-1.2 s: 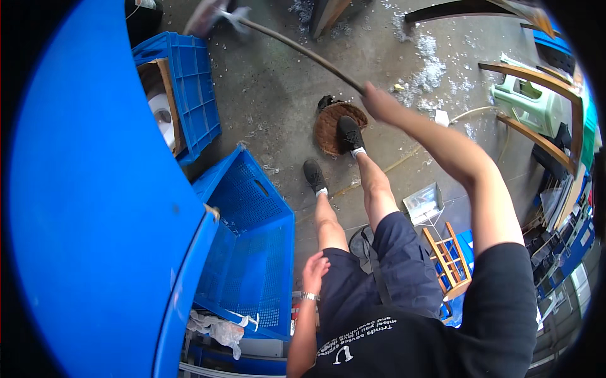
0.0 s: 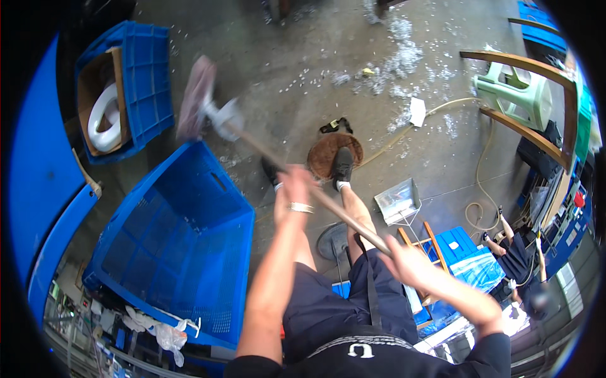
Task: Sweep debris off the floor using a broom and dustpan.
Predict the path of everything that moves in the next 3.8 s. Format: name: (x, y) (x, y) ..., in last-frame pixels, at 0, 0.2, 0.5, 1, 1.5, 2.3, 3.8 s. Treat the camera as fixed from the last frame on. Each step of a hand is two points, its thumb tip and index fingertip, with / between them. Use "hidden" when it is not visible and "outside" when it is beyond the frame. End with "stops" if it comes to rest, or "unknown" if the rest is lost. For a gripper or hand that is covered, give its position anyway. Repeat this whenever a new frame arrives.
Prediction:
pink broom with wooden handle: (263, 151) (290, 135) (386, 147) (395, 77) (338, 28) (347, 187) (438, 145)
round brown woven tray: (331, 154) (331, 154) (331, 154) (331, 154) (331, 154) (331, 154) (446, 70)
small black scrap: (336, 126) (336, 126) (336, 126) (336, 126) (336, 126) hidden (439, 40)
left hand: (300, 165)/(303, 172) (328, 157)/(325, 161) (417, 201)/(408, 198) (418, 132)/(407, 126) (341, 57)/(340, 62) (325, 219)/(322, 224) (313, 115)/(310, 114)
right hand: (384, 261)/(390, 246) (402, 248)/(404, 231) (443, 303)/(447, 290) (453, 237)/(452, 223) (418, 150)/(417, 140) (316, 328)/(316, 328) (369, 237)/(365, 241)

